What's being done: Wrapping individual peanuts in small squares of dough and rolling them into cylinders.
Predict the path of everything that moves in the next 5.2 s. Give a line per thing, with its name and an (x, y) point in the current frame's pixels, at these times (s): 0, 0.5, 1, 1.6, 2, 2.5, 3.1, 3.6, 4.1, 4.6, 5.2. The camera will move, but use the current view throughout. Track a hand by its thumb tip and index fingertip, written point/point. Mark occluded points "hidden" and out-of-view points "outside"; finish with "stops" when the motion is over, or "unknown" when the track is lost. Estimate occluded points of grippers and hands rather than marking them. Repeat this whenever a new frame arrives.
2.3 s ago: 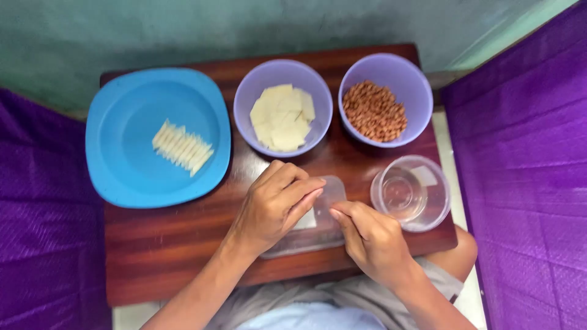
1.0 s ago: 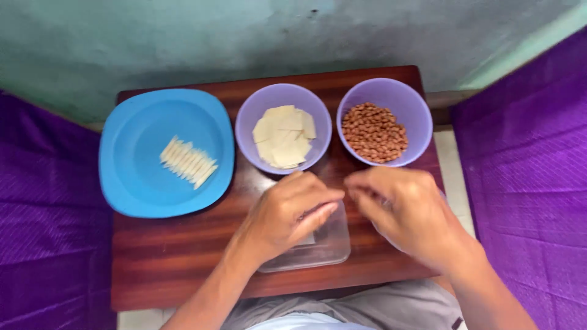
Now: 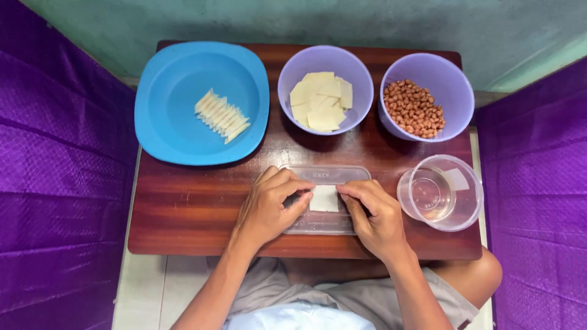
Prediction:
pale dough square: (324, 198) (325, 192) (325, 196) (323, 190) (323, 190) (321, 190) (321, 190) (323, 190) (321, 190) (320, 188) (317, 186)
left hand: (311, 195)/(313, 189) (324, 213)/(323, 203) (321, 212)/(321, 208) (320, 210)/(320, 205) (320, 209)/(320, 205) (319, 208)/(319, 204) (319, 210)/(319, 206) (321, 210)/(321, 207) (319, 210)/(320, 206) (320, 208)/(318, 203) (319, 205)/(316, 202)
right hand: (344, 192)/(335, 190) (342, 191)/(336, 190) (342, 195)/(338, 192) (328, 205)/(327, 206) (328, 205)/(326, 204) (327, 208)/(325, 205) (328, 206)/(327, 206) (330, 205)/(331, 206) (328, 208)/(327, 206) (326, 203)/(331, 203) (325, 202)/(327, 198)

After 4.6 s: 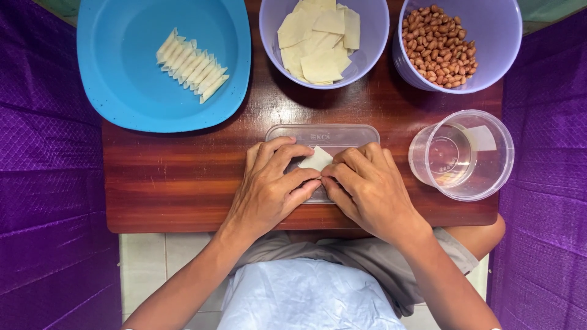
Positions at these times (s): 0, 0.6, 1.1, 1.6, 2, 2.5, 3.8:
left hand: (318, 182)/(316, 176) (317, 178)/(313, 174) (317, 180)/(315, 168) (316, 176)/(312, 172) (315, 176)/(312, 169) (314, 176)/(311, 173) (296, 164)/(297, 156)
right hand: (326, 177)/(331, 176) (324, 175)/(326, 171) (324, 175)/(326, 172) (325, 170)/(324, 170) (324, 173)/(320, 169) (324, 172)/(321, 169) (317, 171)/(313, 165)

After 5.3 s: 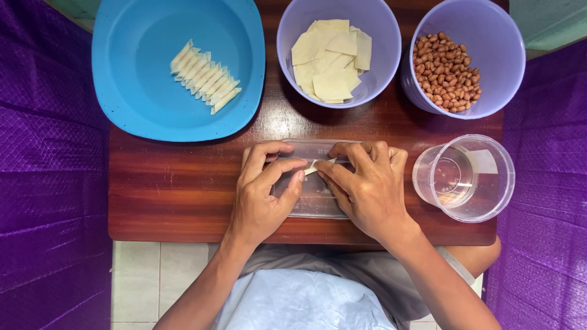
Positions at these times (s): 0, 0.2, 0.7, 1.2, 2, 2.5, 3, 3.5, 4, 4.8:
pale dough square: (316, 168) (318, 165) (343, 184) (393, 195) (438, 202) (435, 203) (432, 205) (437, 212) (442, 220) (434, 214)
left hand: (303, 172)/(307, 163) (308, 192)/(310, 181) (349, 204)/(355, 200) (396, 207)/(395, 211) (439, 213)/(435, 217) (435, 213)/(432, 219) (433, 216)/(429, 222) (437, 222)/(434, 227) (440, 231)/(439, 234) (431, 223)/(431, 225)
right hand: (325, 168)/(321, 168) (328, 168)/(326, 162) (351, 198)/(357, 187) (478, 206)/(490, 205) (515, 206)/(480, 188) (511, 204)/(478, 188) (468, 221)/(477, 216) (475, 240)/(474, 222) (473, 236)/(468, 229) (452, 236)/(493, 212)

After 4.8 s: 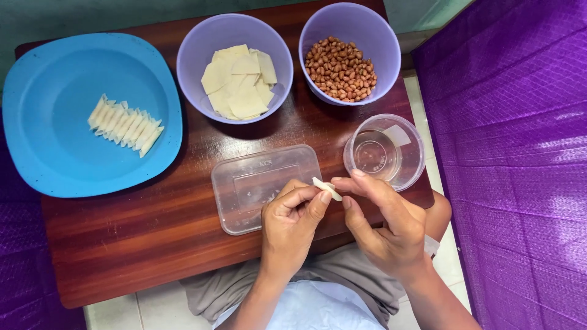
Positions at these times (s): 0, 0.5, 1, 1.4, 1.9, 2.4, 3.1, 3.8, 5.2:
pale dough square: (327, 189) (296, 185) (216, 202) (101, 158) (45, 99) (60, 104) (59, 103) (64, 101) (64, 101)
left hand: (328, 198)/(331, 200) (300, 198)/(304, 190) (202, 220)/(190, 209) (57, 201)/(44, 182) (21, 112)/outside (39, 113)/(15, 83) (39, 113)/(12, 81) (19, 114)/outside (38, 112)/(22, 82)
right hand: (345, 203)/(355, 171) (308, 201)/(323, 161) (218, 217)/(205, 151) (86, 166)/(49, 102) (38, 88)/outside (37, 92)/outside (32, 91)/outside (26, 67)/outside (67, 104)/(13, 84)

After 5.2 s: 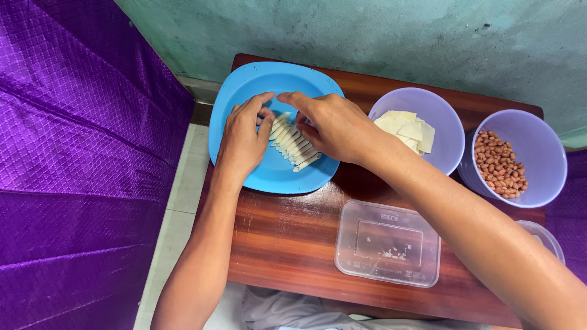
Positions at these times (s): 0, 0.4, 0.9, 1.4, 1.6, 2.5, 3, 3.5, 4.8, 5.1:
left hand: (269, 120)/(274, 96) (271, 148)/(268, 101) (272, 146)/(270, 95) (269, 137)/(263, 88) (267, 134)/(264, 86) (271, 137)/(267, 92) (269, 132)/(270, 92) (268, 132)/(271, 92) (388, 161)/(394, 153) (391, 162)/(396, 161)
right hand: (307, 127)/(284, 101) (300, 127)/(280, 106) (309, 122)/(277, 75) (305, 117)/(274, 73) (305, 116)/(273, 73) (314, 116)/(288, 72) (312, 114)/(287, 72) (331, 114)/(309, 60) (541, 246)/(530, 219) (541, 246)/(534, 218)

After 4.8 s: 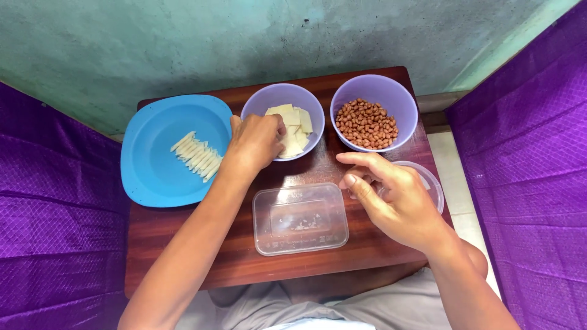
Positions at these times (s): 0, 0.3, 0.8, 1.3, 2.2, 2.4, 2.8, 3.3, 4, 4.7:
pale dough square: hidden hidden (285, 136) (272, 121) (265, 124) (260, 122) (257, 125) stops
left hand: (278, 148)/(279, 140) (278, 149)/(280, 146) (277, 136)/(278, 135) (260, 126)/(266, 118) (270, 132)/(267, 125) (269, 136)/(267, 130) (266, 136)/(266, 134) (266, 138)/(265, 136) (266, 141)/(266, 138) (264, 142)/(261, 143)
right hand: (353, 177)/(337, 158) (354, 177)/(341, 156) (329, 163)/(319, 138) (280, 126)/(270, 98) (281, 126)/(283, 102) (275, 131)/(272, 117) (274, 135)/(271, 123) stops

